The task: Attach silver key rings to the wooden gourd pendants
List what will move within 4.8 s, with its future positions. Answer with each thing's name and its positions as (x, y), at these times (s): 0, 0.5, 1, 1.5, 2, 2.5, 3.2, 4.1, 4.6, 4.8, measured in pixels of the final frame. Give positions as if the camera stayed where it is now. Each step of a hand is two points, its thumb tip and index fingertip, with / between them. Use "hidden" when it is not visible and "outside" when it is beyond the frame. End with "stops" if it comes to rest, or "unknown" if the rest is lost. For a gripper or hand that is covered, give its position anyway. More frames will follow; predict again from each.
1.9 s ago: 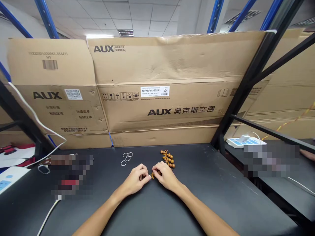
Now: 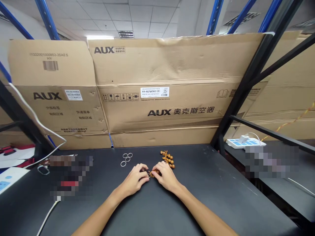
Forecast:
wooden gourd pendant: (152, 175) (152, 174) (152, 173) (150, 151) stops
silver key ring: (148, 173) (148, 173) (148, 173) (146, 152) stops
wooden gourd pendant: (171, 166) (171, 166) (171, 166) (171, 166) (171, 166) (171, 166) (156, 169) (155, 172) (154, 173) (154, 175)
silver key ring: (123, 164) (123, 164) (123, 164) (123, 164) (123, 164) (123, 164) hidden (146, 173) stops
left hand: (149, 178)/(148, 182) (148, 177)/(148, 180) (146, 175)/(147, 178) (147, 176)/(148, 166) (148, 177)/(147, 165) (144, 172)/(135, 162) (147, 176)/(149, 167) (146, 174)/(145, 176) stops
right hand: (153, 171)/(153, 173) (152, 172)/(153, 173) (152, 171)/(152, 170) (151, 175)/(150, 165) (151, 176)/(150, 164) (151, 176)/(151, 165) (160, 170)/(151, 165) (156, 170)/(153, 170) (157, 172)/(151, 169) (156, 172)/(153, 172)

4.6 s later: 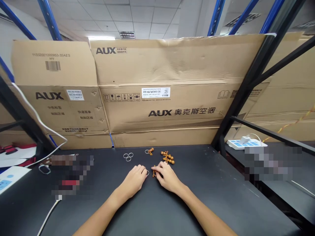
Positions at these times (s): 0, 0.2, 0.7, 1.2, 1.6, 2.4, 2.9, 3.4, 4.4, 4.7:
left hand: (147, 174)/(147, 176) (146, 173)/(146, 175) (147, 173)/(148, 177) (148, 174)/(149, 178) (149, 174)/(149, 179) (150, 177)/(147, 182) (148, 175)/(149, 180) (148, 176)/(149, 180) (151, 180)/(148, 183) (149, 178)/(150, 182)
right hand: (157, 172)/(152, 169) (156, 173)/(154, 173) (153, 173)/(152, 177) (154, 172)/(152, 174) (153, 173)/(151, 176) (152, 175)/(151, 175) (153, 175)/(152, 175) (153, 173)/(153, 174) stops

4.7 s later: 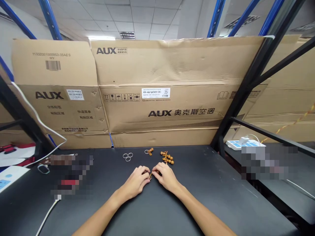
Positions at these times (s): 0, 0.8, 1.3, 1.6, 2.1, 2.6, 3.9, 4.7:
wooden gourd pendant: (151, 176) (144, 152) stops
silver key ring: (150, 174) (142, 149) stops
wooden gourd pendant: (170, 161) (170, 161) (170, 161) (170, 161) (162, 167) (154, 173) (153, 170) (151, 171)
silver key ring: (128, 159) (128, 159) (128, 159) (128, 159) (143, 164) (146, 171) stops
left hand: (149, 178)/(150, 182) (147, 177)/(147, 167) (147, 177)/(148, 167) (145, 173)/(143, 163) (144, 173)/(147, 168) (145, 173)/(148, 172) (144, 170)/(144, 173) (146, 170)/(147, 177)
right hand: (153, 171)/(153, 173) (152, 176)/(151, 165) unknown

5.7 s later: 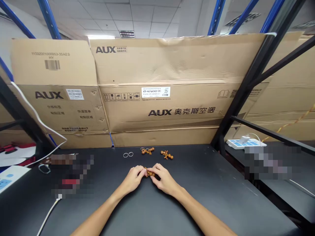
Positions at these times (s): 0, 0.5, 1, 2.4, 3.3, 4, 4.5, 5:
left hand: (146, 169)/(147, 177) (146, 169)/(147, 176) (146, 170)/(148, 177) (149, 173)/(149, 180) (148, 175)/(148, 179) (150, 177)/(145, 181) stops
right hand: (153, 176)/(146, 170) (152, 176)/(146, 169) (151, 172)/(147, 171) (151, 173)/(149, 171) (152, 173)/(152, 175) (152, 174)/(152, 174) (152, 173)/(152, 173) (153, 171)/(154, 172)

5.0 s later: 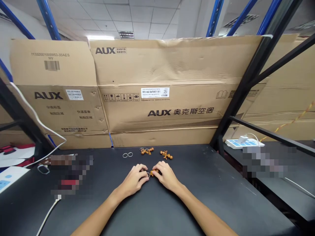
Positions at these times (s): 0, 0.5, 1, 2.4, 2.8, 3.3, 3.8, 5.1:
wooden gourd pendant: (153, 173) (152, 172) (150, 154) stops
silver key ring: (148, 174) (148, 172) (146, 155) stops
wooden gourd pendant: (169, 156) (169, 156) (169, 156) hidden (159, 164) (153, 171) (153, 172) (152, 173)
silver key ring: (130, 155) (130, 155) (130, 155) (140, 160) (145, 170) (144, 170) (148, 172) (147, 172)
left hand: (149, 177)/(148, 181) (146, 174)/(148, 175) (147, 175)/(147, 165) (142, 170)/(143, 164) (146, 174)/(148, 174) (143, 171)/(145, 175) (147, 172)/(148, 176) (147, 174)/(147, 178)
right hand: (153, 171)/(153, 172) (154, 168)/(153, 167) (151, 174)/(151, 164) (164, 162)/(161, 156) (163, 165)/(158, 162) (155, 171)/(150, 169) (154, 172)/(149, 171) (153, 174)/(149, 173)

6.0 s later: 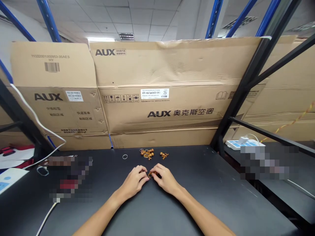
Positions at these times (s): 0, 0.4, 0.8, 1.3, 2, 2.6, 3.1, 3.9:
wooden gourd pendant: (152, 174) (151, 175) (152, 175) (152, 175) (152, 174) (152, 171) (153, 158) (153, 158)
silver key ring: (148, 174) (148, 174) (147, 175) (147, 174) (148, 174) (147, 171) (148, 160) (148, 160)
right hand: (154, 173)/(150, 173) (153, 174)/(149, 175) (152, 175)/(149, 176) (152, 175)/(149, 175) (154, 172)/(151, 174) (153, 176)/(152, 176) (152, 176)/(151, 165) (155, 172)/(154, 165)

